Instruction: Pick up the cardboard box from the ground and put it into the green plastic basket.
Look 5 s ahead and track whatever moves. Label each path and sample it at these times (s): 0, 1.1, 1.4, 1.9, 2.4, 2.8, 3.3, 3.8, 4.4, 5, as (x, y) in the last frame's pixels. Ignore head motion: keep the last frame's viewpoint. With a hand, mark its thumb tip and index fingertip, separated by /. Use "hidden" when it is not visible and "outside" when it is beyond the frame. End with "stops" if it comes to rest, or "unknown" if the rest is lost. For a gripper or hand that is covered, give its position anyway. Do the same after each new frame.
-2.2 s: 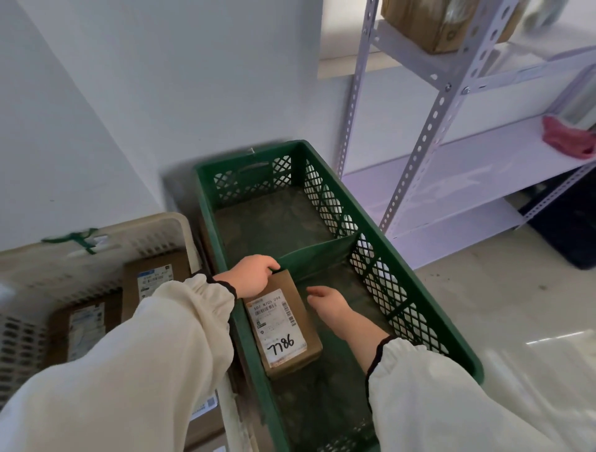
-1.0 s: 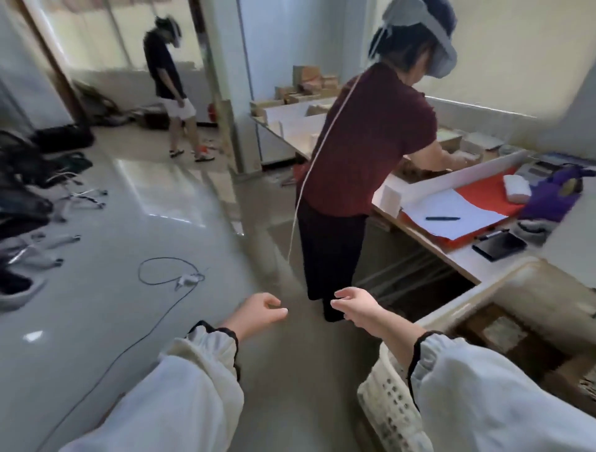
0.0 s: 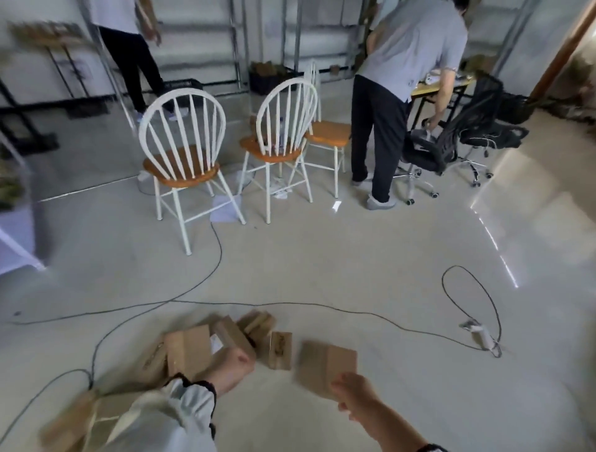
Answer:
brown cardboard box with blue-marked white label: (330, 368) (340, 361) (337, 351) (331, 366) (341, 344) (372, 302) (420, 289) (584, 383) hidden hidden
left hand: (250, 366)/(247, 373) (334, 345)/(334, 345) (321, 329)/(322, 335) (320, 352)/(319, 356) (328, 328)/(328, 330) (352, 280)/(355, 285) (399, 254)/(399, 263) (552, 319)/(546, 334) unknown
right hand: (329, 385)/(331, 390) (354, 353)/(355, 356) (360, 349)/(350, 354) (345, 365)/(341, 369) (356, 344)/(353, 348) (396, 299)/(392, 309) (458, 293)/(450, 304) outside unknown

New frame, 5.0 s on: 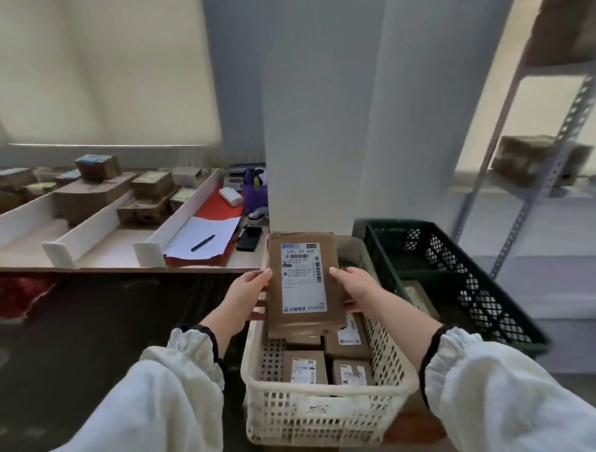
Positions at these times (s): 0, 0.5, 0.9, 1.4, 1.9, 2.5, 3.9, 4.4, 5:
brown cardboard box with blue-marked white label: (304, 283) (384, 266) (430, 261) (423, 239) (407, 242) (405, 254) (395, 246) (395, 246) hidden
left hand: (270, 269)/(272, 273) (359, 246)/(358, 251) (406, 245)/(405, 248) (409, 230)/(403, 235) (399, 237)/(392, 240) (400, 249)/(389, 251) (381, 246)/(367, 231) (302, 295)/(269, 278) outside
right hand: (329, 267)/(330, 275) (408, 258)/(407, 267) (452, 254)/(448, 261) (438, 231)/(437, 236) (417, 238)/(418, 240) (415, 251)/(416, 255) (399, 235)/(396, 229) (319, 264)/(306, 256) outside

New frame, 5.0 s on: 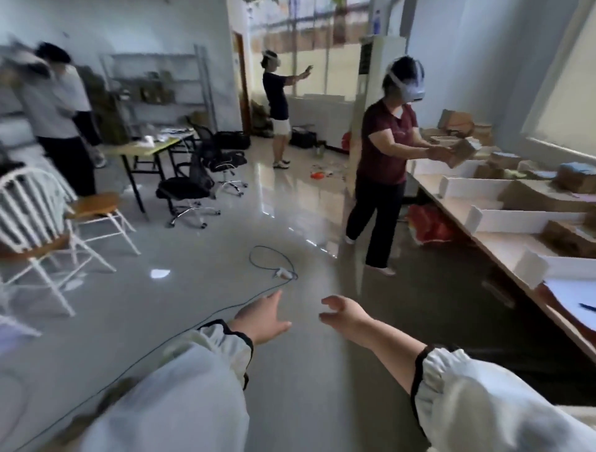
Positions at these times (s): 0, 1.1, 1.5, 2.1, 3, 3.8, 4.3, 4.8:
small cardboard box with handwriting and printed label: hidden (120, 375) (120, 375) (134, 384) (141, 394) (132, 380) (93, 277) (79, 189)
left hand: (291, 320)/(280, 286) (69, 397)/(54, 397) (137, 388)/(131, 388) (144, 388)/(141, 389) (142, 405)/(139, 415) (137, 399)/(131, 395) (100, 305)/(95, 300) (84, 223)/(81, 220)
right hand: (320, 317)/(320, 301) (107, 370)/(112, 370) (152, 371)/(157, 366) (159, 381)/(159, 383) (171, 379)/(169, 383) (150, 383)/(149, 383) (117, 293)/(121, 294) (105, 213)/(110, 216)

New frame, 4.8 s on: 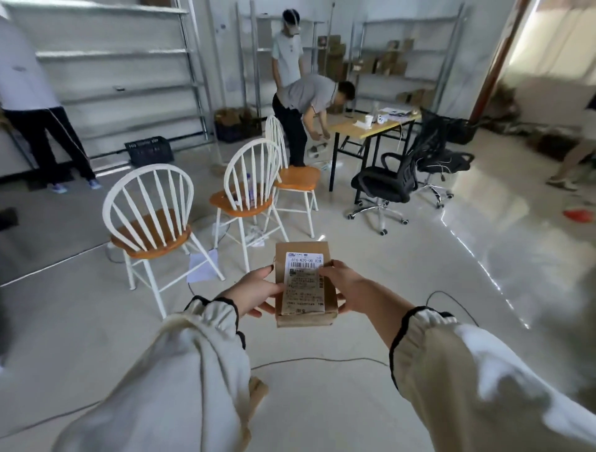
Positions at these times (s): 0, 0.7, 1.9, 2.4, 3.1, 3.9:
small cardboard box with handwriting and printed label: (304, 283) (476, 351) hidden hidden hidden hidden
left hand: (287, 283)/(285, 268) (434, 322)/(436, 294) unknown
right hand: (315, 272)/(319, 271) (508, 343)/(498, 328) unknown

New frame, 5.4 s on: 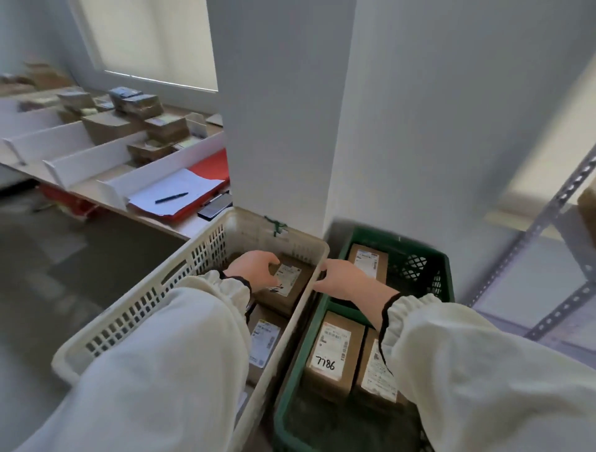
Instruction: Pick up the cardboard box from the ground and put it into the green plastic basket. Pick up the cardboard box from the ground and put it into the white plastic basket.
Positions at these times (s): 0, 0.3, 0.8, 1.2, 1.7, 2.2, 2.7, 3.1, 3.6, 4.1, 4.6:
left hand: (280, 280)/(278, 258) (179, 322)/(173, 305) outside unknown
right hand: (311, 283)/(319, 267) (222, 303)/(230, 297) outside unknown

